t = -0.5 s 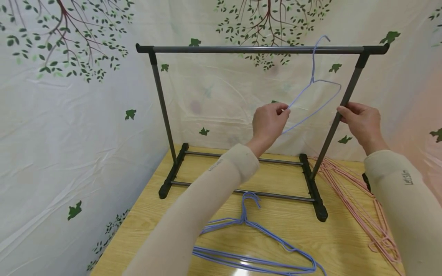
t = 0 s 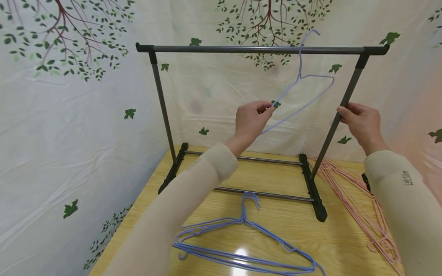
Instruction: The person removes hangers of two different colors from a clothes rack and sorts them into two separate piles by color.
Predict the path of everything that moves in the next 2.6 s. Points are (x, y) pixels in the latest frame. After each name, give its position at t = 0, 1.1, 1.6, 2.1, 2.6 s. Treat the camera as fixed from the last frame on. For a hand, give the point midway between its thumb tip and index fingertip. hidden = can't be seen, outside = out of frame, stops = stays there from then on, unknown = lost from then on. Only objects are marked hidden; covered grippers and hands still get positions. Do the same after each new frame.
light blue wire hanger: (299, 91) (245, 142) (247, 177) (248, 211) (243, 231)
left hand: (274, 107) (215, 146) (214, 176) (214, 203) (212, 220)

